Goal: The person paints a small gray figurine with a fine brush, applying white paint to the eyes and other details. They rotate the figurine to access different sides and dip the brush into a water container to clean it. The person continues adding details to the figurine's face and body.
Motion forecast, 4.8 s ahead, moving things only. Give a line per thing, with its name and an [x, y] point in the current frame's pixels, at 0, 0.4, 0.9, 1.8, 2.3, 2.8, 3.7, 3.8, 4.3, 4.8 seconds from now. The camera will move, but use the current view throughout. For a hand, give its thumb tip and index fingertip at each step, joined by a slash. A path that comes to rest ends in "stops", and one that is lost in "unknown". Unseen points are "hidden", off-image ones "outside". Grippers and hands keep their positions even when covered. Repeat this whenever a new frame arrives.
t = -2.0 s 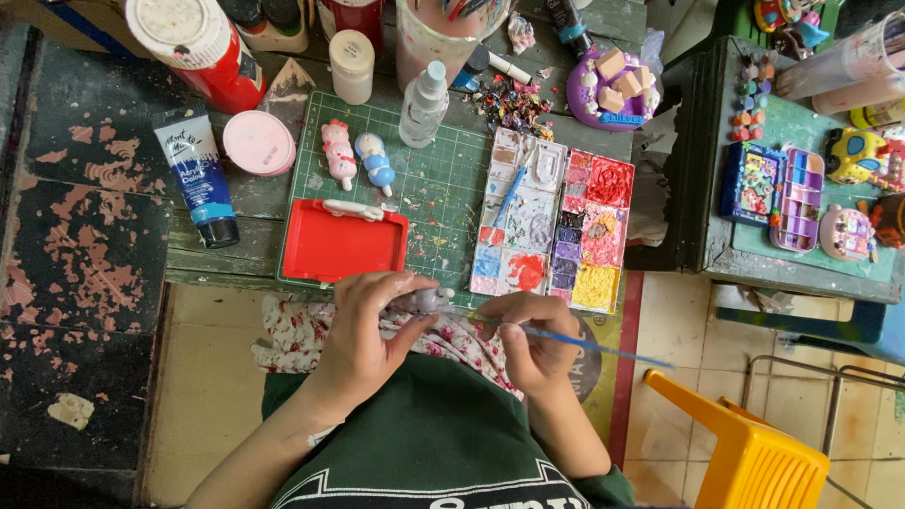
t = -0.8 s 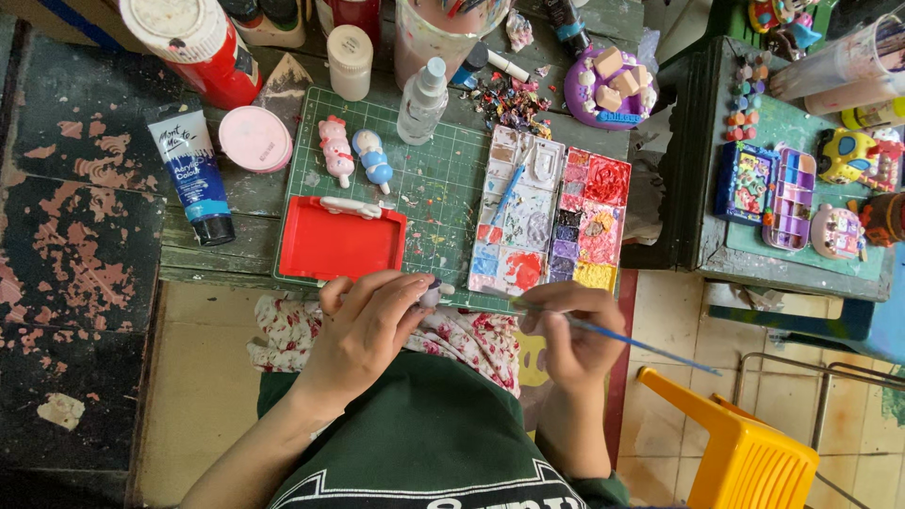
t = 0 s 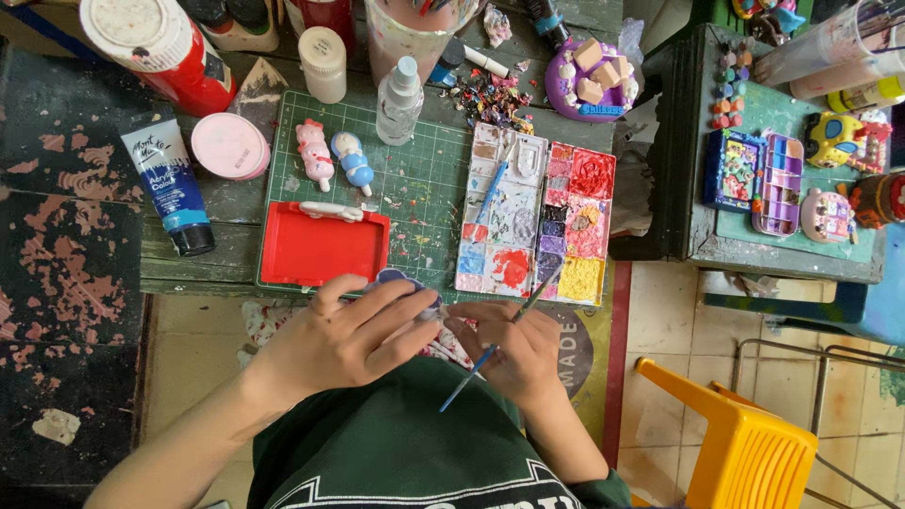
small gray-purple figurine: [403, 287] [384, 310] [356, 344] [293, 346] [337, 364] [362, 367] [366, 367] [364, 368] [364, 373] [377, 361]
fine paintbrush with long blue handle: [501, 336] [487, 314] [471, 355] [456, 421] [534, 349] [535, 337] [518, 332] [529, 317] [524, 334] [563, 354]
left hand: [423, 341]/[437, 330] [371, 304]/[406, 267] [171, 392]/[137, 290] [290, 377]/[274, 312] [312, 391]/[344, 288] [340, 385]/[380, 333] [349, 384]/[385, 333] [345, 389]/[384, 336] [338, 381]/[383, 350] [378, 393]/[390, 335]
right hand: [460, 323]/[496, 342] [429, 299]/[469, 304] [409, 363]/[454, 357] [403, 392]/[429, 381] [515, 349]/[508, 343] [469, 350]/[469, 351] [473, 341]/[473, 339] [483, 322]/[483, 321] [486, 344]/[488, 344] [490, 357]/[498, 351]

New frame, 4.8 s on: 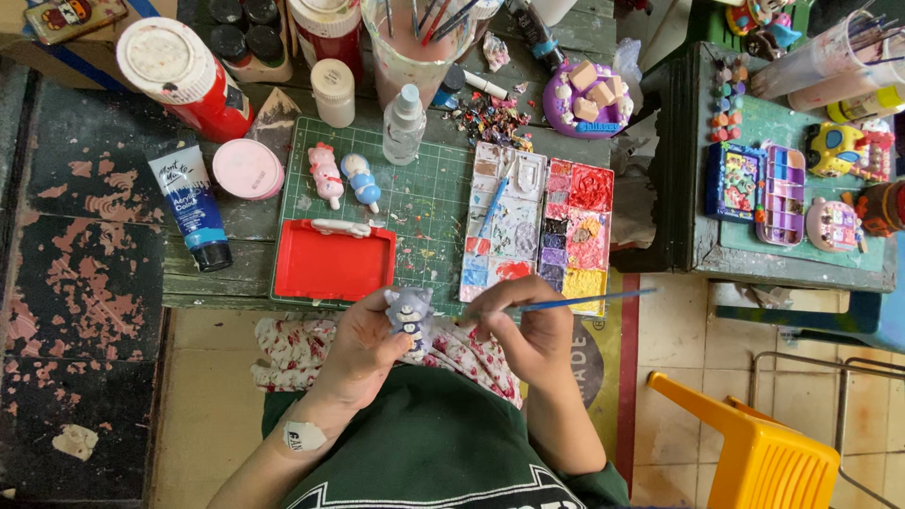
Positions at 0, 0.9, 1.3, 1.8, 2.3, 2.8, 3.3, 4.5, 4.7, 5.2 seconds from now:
small gray-purple figurine: [409, 317] [416, 321] [416, 317] [417, 312] [420, 313] [419, 315] [422, 316] [428, 320] [429, 317] [422, 310]
fine paintbrush with long blue handle: [552, 304] [571, 315] [535, 359] [538, 355] [546, 352] [559, 333] [562, 321] [559, 315] [587, 316] [574, 317]
left hand: [410, 339]/[418, 298] [414, 341]/[424, 305] [412, 340]/[423, 302] [415, 336]/[422, 300] [420, 335]/[426, 300] [419, 334]/[424, 300] [425, 340]/[421, 301] [425, 328]/[420, 306] [427, 328]/[423, 308] [423, 325]/[428, 316]
right hand: [496, 308]/[503, 304] [511, 311]/[518, 303] [484, 335]/[488, 333] [485, 330]/[492, 326] [497, 329]/[502, 327] [516, 321]/[526, 314] [516, 310]/[522, 304] [513, 314]/[517, 310] [529, 308]/[534, 304] [517, 311]/[522, 306]

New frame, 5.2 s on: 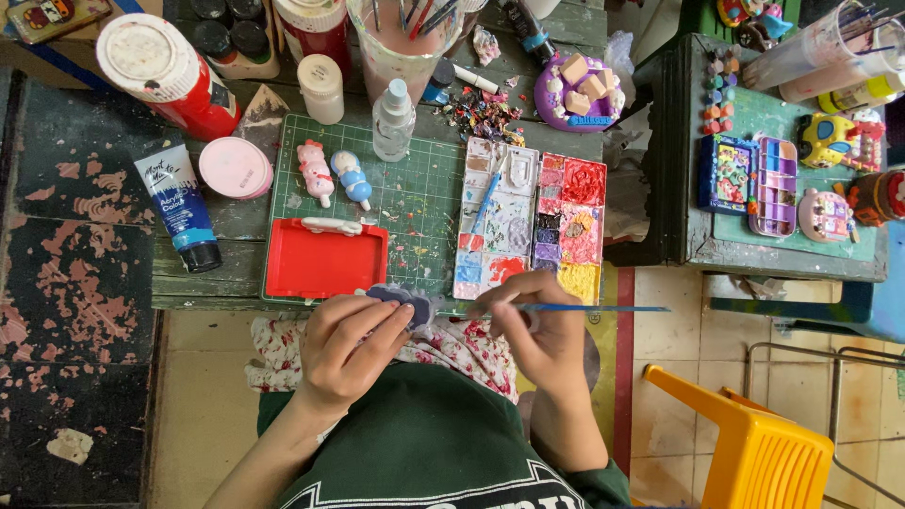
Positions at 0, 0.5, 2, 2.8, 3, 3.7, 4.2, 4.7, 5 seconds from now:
small gray-purple figurine: [402, 303] [396, 301] [394, 298] [382, 300] [390, 299] [382, 310] [381, 319] [396, 316] [399, 314]
fine paintbrush with long blue handle: [557, 308] [560, 329] [539, 342] [578, 307] [546, 297] [538, 297] [514, 304] [559, 281] [538, 307]
left hand: [403, 319]/[407, 308] [398, 316]/[406, 310] [396, 316]/[408, 304] [395, 315]/[378, 281] [391, 320]/[384, 276] [364, 322]/[388, 285] [356, 328]/[397, 306] [401, 337]/[400, 298] [407, 332]/[400, 293]
right hand: [499, 303]/[505, 297] [498, 306]/[507, 303] [475, 308]/[491, 300] [531, 297]/[538, 291] [512, 292]/[512, 286] [500, 292]/[510, 286] [461, 312]/[469, 305] [516, 278]/[520, 274] [487, 306]/[492, 301]

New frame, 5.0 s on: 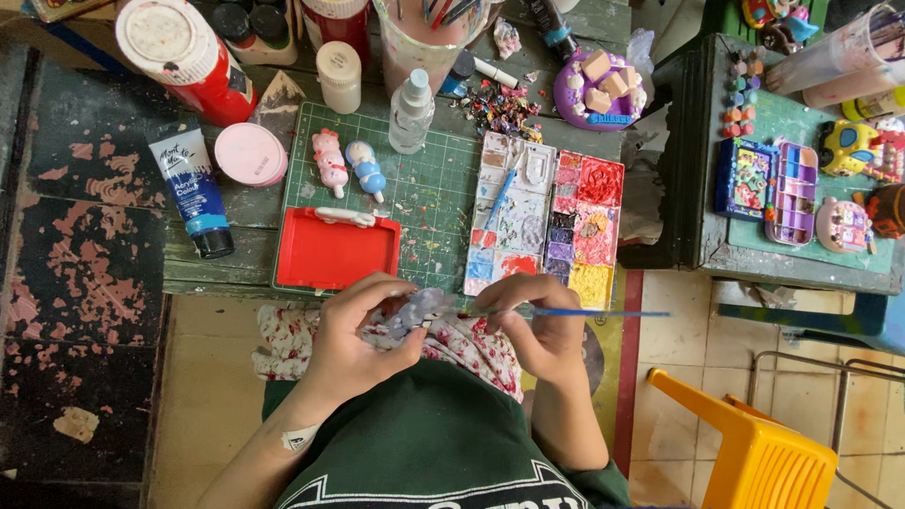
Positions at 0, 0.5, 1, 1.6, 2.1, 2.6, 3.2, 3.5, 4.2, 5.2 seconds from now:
small gray-purple figurine: [413, 314] [413, 311] [408, 306] [408, 306] [408, 306] [405, 287] [403, 284] [400, 288] stops
fine paintbrush with long blue handle: [554, 312] [545, 310] [560, 288] [561, 282] [562, 314] [547, 347] [554, 342] [571, 304] [549, 318] [577, 318]
left hand: [420, 333]/[415, 292] [417, 330]/[409, 291] [413, 321]/[402, 282] [414, 323]/[404, 284] [415, 321]/[404, 283] [401, 306]/[394, 280] [400, 305]/[398, 283] [394, 299]/[392, 282] [403, 311]/[395, 288] [394, 303]/[394, 286]
right hand: [502, 309]/[507, 304] [490, 310]/[496, 303] [508, 285]/[511, 285] [518, 282]/[523, 277] [494, 303]/[502, 297] [472, 313]/[487, 313] [483, 305]/[493, 304] [520, 295]/[527, 288] [488, 308]/[496, 304] [508, 295]/[516, 293]

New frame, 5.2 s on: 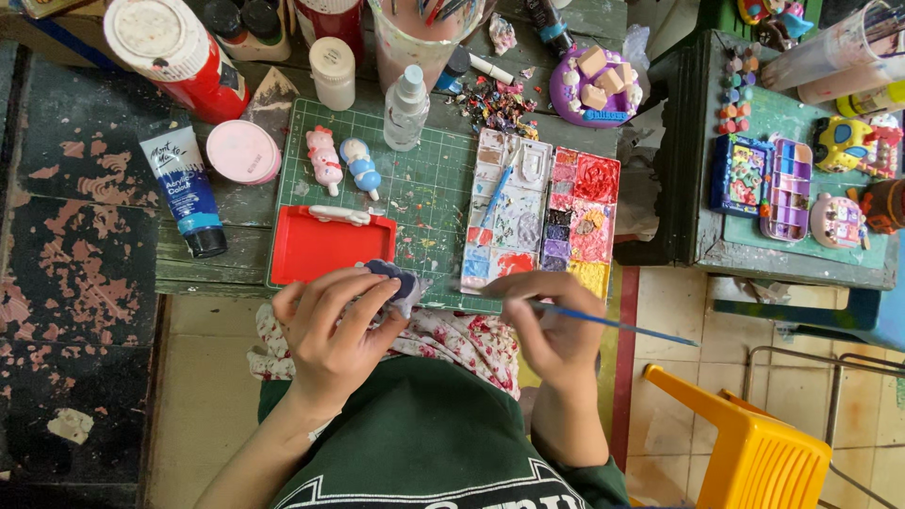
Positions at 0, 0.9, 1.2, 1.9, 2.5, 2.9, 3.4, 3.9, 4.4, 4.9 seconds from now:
small gray-purple figurine: [394, 286] [384, 282] [382, 289] [386, 289] [389, 295] [394, 303] [395, 306] [399, 304] [400, 305] [391, 298]
fine paintbrush with long blue handle: [574, 314] [562, 304] [540, 315] [529, 338] [532, 291] [516, 301] [525, 301] [530, 290] [523, 305] [524, 348]
left hand: [393, 301]/[393, 283] [373, 296]/[383, 261] [366, 299]/[389, 260] [373, 298]/[384, 277] [374, 299]/[389, 278] [375, 306]/[401, 281] [384, 306]/[406, 269] [386, 311]/[407, 279] [387, 313]/[406, 285] [387, 321]/[393, 282]
right hand: [506, 292]/[513, 290] [524, 297]/[531, 289] [503, 313]/[510, 305] [467, 333]/[479, 328] [493, 298]/[498, 293] [480, 309]/[484, 304] [471, 316]/[480, 309] [475, 307]/[480, 300] [475, 319]/[485, 312] [492, 335]/[504, 325]

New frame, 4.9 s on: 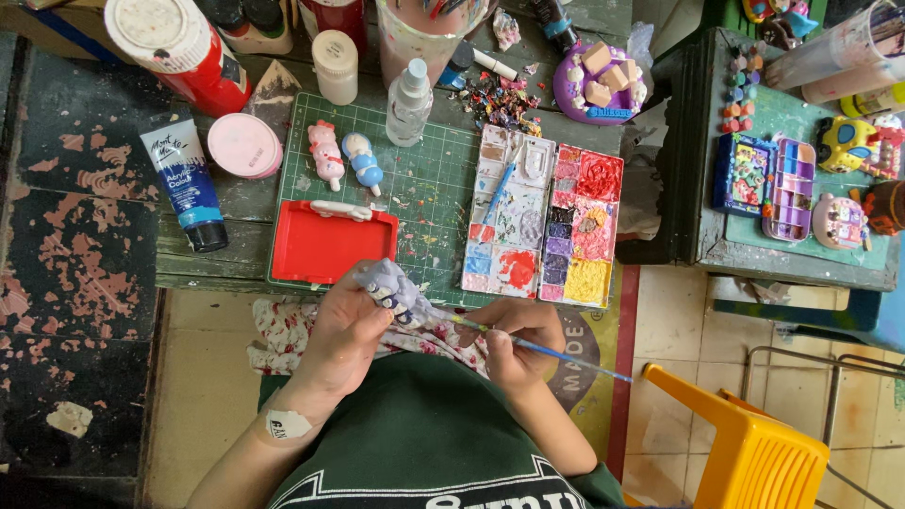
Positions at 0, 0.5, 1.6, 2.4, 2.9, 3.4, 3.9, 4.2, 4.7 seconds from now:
small gray-purple figurine: [393, 293] [370, 292] [390, 298] [387, 297] [386, 298] [389, 296] [406, 296] stops
fine paintbrush with long blue handle: [526, 344] [576, 317] [603, 250] [606, 260] [603, 260] [601, 262] [602, 309] [544, 363] [533, 359]
left hand: [389, 315]/[395, 277] [374, 314]/[362, 298] [377, 314]/[384, 289] [374, 311]/[381, 286] [373, 312]/[382, 283] [376, 312]/[382, 285] [395, 311]/[406, 281] [399, 315]/[408, 281] [400, 309]/[405, 273]
right hand: [495, 330]/[507, 320] [539, 298]/[542, 300] [587, 235]/[580, 243] [585, 247]/[583, 248] [580, 253]/[581, 248] [579, 254]/[582, 251] [577, 290]/[568, 289] [529, 357]/[522, 345] [512, 343]/[506, 339]

